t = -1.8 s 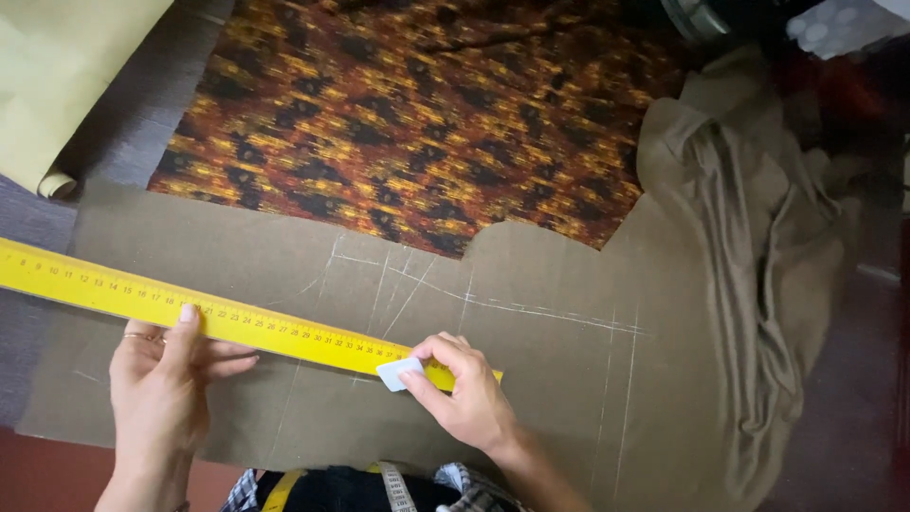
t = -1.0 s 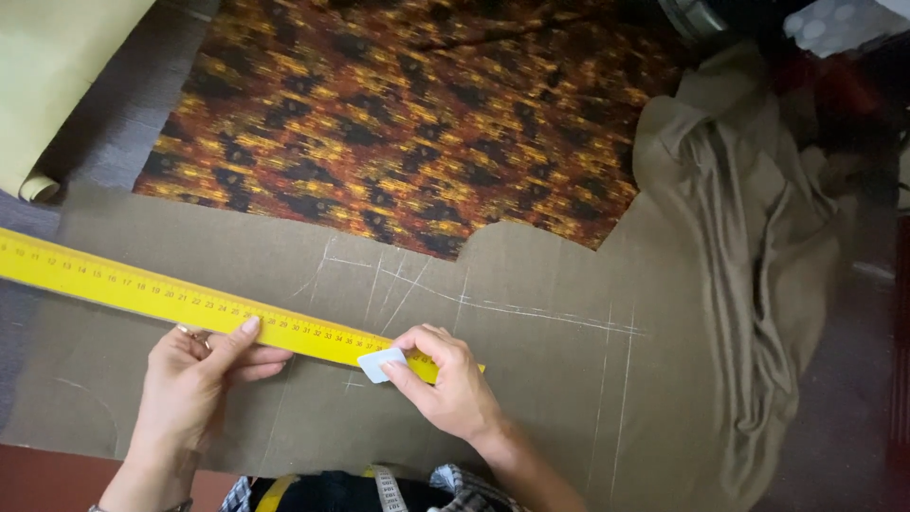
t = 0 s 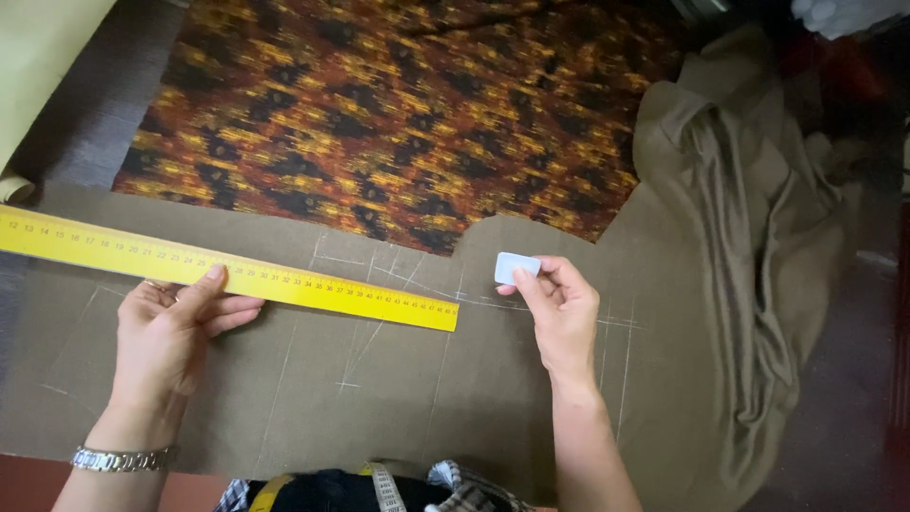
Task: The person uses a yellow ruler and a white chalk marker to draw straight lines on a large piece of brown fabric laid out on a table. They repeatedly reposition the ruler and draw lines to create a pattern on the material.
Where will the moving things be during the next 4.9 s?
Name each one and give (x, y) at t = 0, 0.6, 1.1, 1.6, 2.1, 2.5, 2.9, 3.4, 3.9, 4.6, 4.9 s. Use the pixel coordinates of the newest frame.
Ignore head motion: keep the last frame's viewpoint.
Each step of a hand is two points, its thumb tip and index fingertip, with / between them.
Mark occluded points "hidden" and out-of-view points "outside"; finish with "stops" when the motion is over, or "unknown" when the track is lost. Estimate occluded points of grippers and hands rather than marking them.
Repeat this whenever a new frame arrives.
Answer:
yellow ruler: (202, 267) (201, 263) (205, 261) (206, 255) (206, 252) (206, 250) (206, 249) (205, 253) (220, 280) (216, 265) (218, 257)
white tailor's chalk: (516, 269) (513, 272) (497, 276) (476, 288) (476, 286) (477, 284) (475, 283) (478, 281) (498, 273) (477, 289) (477, 289)
left hand: (225, 272)/(233, 262) (228, 266)/(233, 259) (230, 264)/(236, 259) (233, 256)/(235, 254) (235, 255)/(238, 255) (236, 254)/(236, 250) (237, 252)/(237, 252) (233, 257)/(235, 249) (245, 282)/(249, 273) (242, 268)/(248, 266) (244, 258)/(251, 258)
right hand: (516, 274)/(521, 266) (514, 277)/(516, 271) (499, 285)/(500, 277) (476, 291)/(475, 287) (475, 290)/(475, 285) (475, 290)/(476, 283) (475, 289)/(474, 282) (475, 287)/(475, 279) (498, 278)/(500, 270) (479, 292)/(475, 289) (479, 295)/(475, 289)

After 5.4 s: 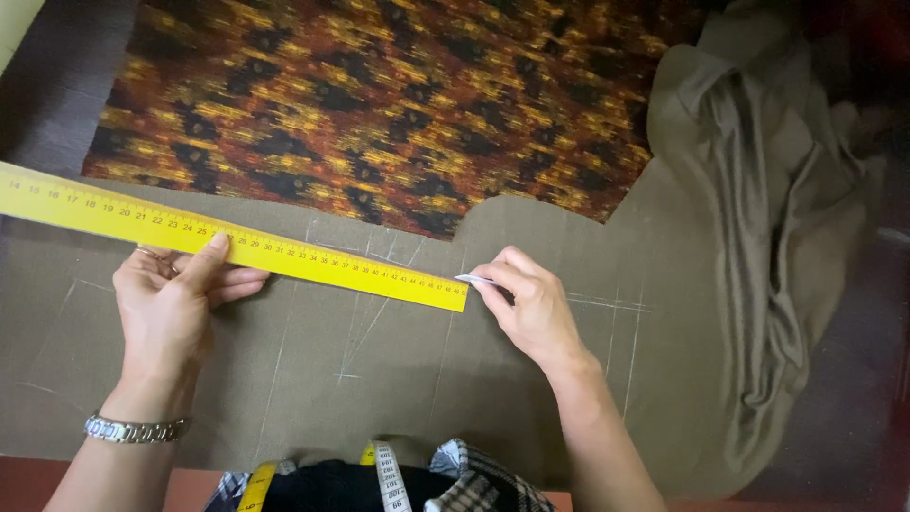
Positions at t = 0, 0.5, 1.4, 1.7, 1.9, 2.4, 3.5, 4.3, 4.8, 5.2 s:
yellow ruler: (198, 236) (198, 229) (173, 274) (151, 268) (151, 247) (159, 221) (165, 209) (14, 272) outside outside
white tailor's chalk: (475, 279) (449, 271) (526, 268) (495, 269) (481, 270) (447, 262) (419, 264) (523, 277) (475, 320) (454, 319)
left hand: (229, 239)/(234, 237) (231, 234)/(241, 236) (202, 288)/(212, 269) (181, 278)/(197, 266) (181, 253)/(191, 244) (187, 224)/(196, 222) (196, 214)/(202, 216) outside/(10, 255) unknown
right hand: (476, 283)/(471, 278) (446, 279)/(440, 269) (530, 271)/(531, 277) (500, 272)/(506, 274) (488, 274)/(493, 276) (448, 269)/(449, 259) (417, 274)/(412, 258) (526, 281)/(525, 286) (481, 325)/(481, 320) (462, 324)/(462, 314)

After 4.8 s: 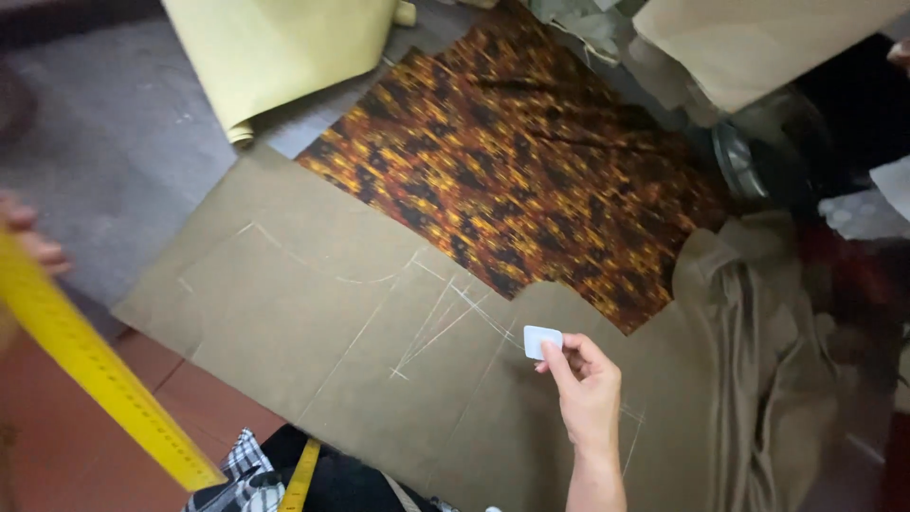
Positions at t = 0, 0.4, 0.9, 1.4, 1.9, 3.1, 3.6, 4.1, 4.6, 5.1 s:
yellow ruler: (255, 243) (221, 291) (353, 321) (357, 330) (368, 323) (373, 317) stops
white tailor's chalk: (542, 341) (531, 332) (519, 281) (475, 242) (469, 231) (445, 230) (451, 223) (447, 229) (442, 232) (428, 228)
right hand: (546, 345)/(545, 344) (537, 336)/(537, 331) (522, 288)/(520, 285) (481, 242)/(481, 243) (474, 234)/(475, 231) (448, 234)/(452, 230) (453, 227)/(454, 221) (449, 231)/(450, 232) (443, 236)/(445, 233) (425, 234)/(429, 232)

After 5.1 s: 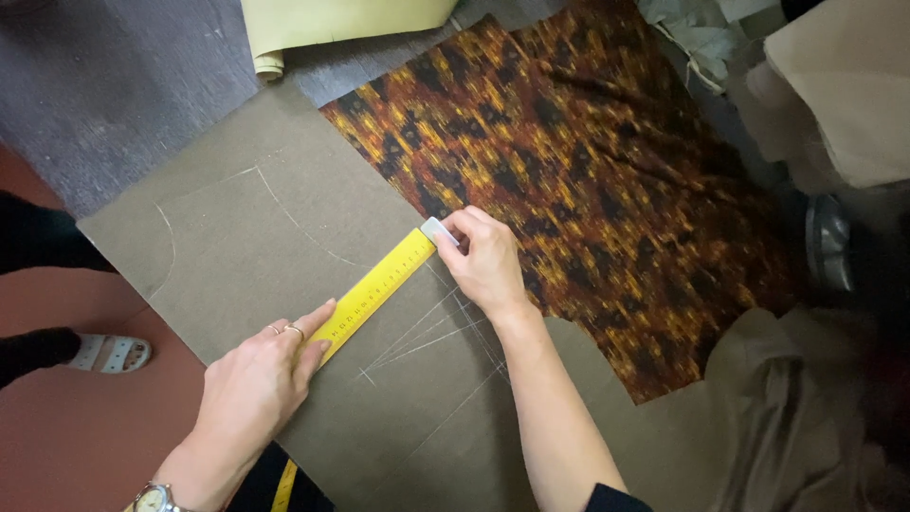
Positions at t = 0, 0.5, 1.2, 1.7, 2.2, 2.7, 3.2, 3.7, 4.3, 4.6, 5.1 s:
yellow ruler: (348, 313) (359, 329) (384, 342) (385, 341) (361, 334) (386, 350) (391, 350) (390, 352) (391, 352) (393, 364) (403, 370)
white tailor's chalk: (438, 232) (507, 282) (491, 274) (471, 266) (537, 318) (525, 307) (521, 302) (509, 299) (493, 295) (532, 330) (519, 320)
left hand: (322, 345)/(328, 305) (329, 368)/(338, 322) (352, 380)/(360, 334) (356, 379)/(363, 336) (337, 378)/(343, 332) (349, 383)/(362, 339) (354, 384)/(368, 340) (354, 384)/(367, 340) (361, 386)/(368, 348) (356, 400)/(369, 353) (367, 406)/(381, 362)
right hand: (432, 238)/(438, 236) (506, 284)/(509, 291) (492, 280)/(496, 279) (464, 271)/(468, 266) (537, 318)/(542, 329) (529, 311)/(530, 311) (523, 306)/(523, 303) (512, 302)/(510, 302) (489, 301)/(494, 300) (533, 331)/(535, 336) (523, 326)/(526, 323)

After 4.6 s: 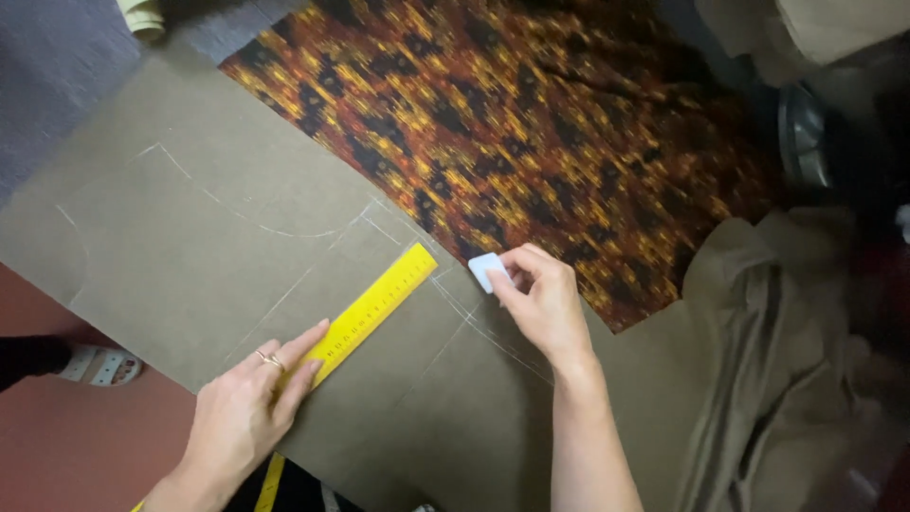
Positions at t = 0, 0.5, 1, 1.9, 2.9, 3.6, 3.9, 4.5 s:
yellow ruler: (350, 329) (362, 333) (361, 335) (397, 361) (399, 358) (400, 358) (316, 354) (381, 509)
white tailor's chalk: (488, 272) (474, 263) (452, 255) (507, 292) (503, 288) (500, 299) (586, 381) outside
left hand: (315, 370)/(322, 321) (328, 374)/(336, 328) (329, 376)/(335, 331) (362, 407)/(368, 358) (365, 404)/(371, 358) (369, 405)/(373, 363) (282, 417)/(280, 368) outside/(353, 498)
right hand: (488, 272)/(492, 277) (478, 269)/(483, 265) (447, 264)/(450, 258) (511, 294)/(512, 295) (508, 291)/(509, 288) (504, 302)/(508, 314) (588, 384)/(587, 393) outside

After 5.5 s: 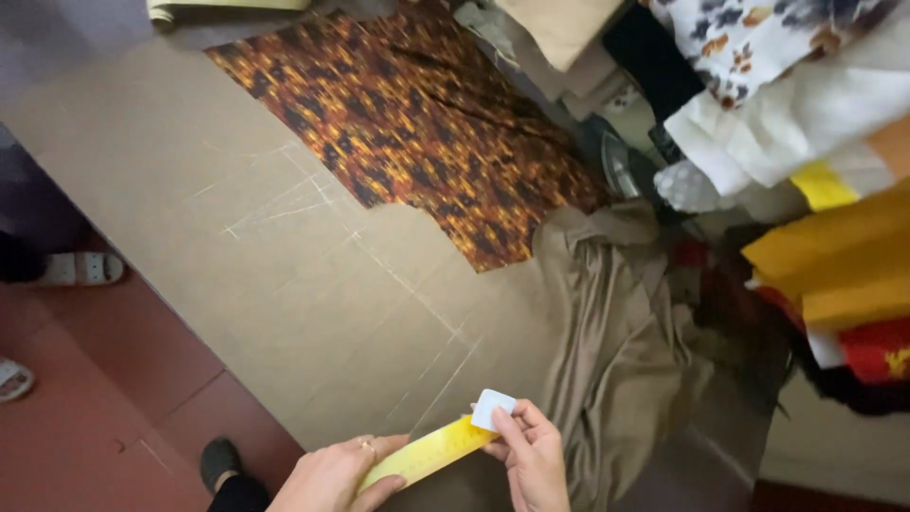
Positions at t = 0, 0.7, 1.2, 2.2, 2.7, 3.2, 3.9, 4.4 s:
yellow ruler: (409, 461) (347, 415) (330, 341) (301, 249) (304, 248) (303, 249) (319, 252) (204, 200)
white tailor's chalk: (493, 410) (425, 360) (421, 306) (419, 193) (411, 194) (379, 203) (413, 215) (407, 231)
left hand: (400, 480)/(406, 442) (336, 437)/(342, 394) (315, 364)/(323, 326) (293, 256)/(297, 232) (294, 257)/(298, 233) (295, 256)/(297, 237) (306, 268)/(307, 245) (243, 164)/(221, 154)
right hand: (494, 411)/(495, 421) (428, 359)/(427, 364) (425, 306)/(425, 305) (422, 192)/(423, 191) (413, 194)/(413, 194) (379, 202)/(381, 207) (412, 214)/(416, 221) (408, 234)/(409, 237)

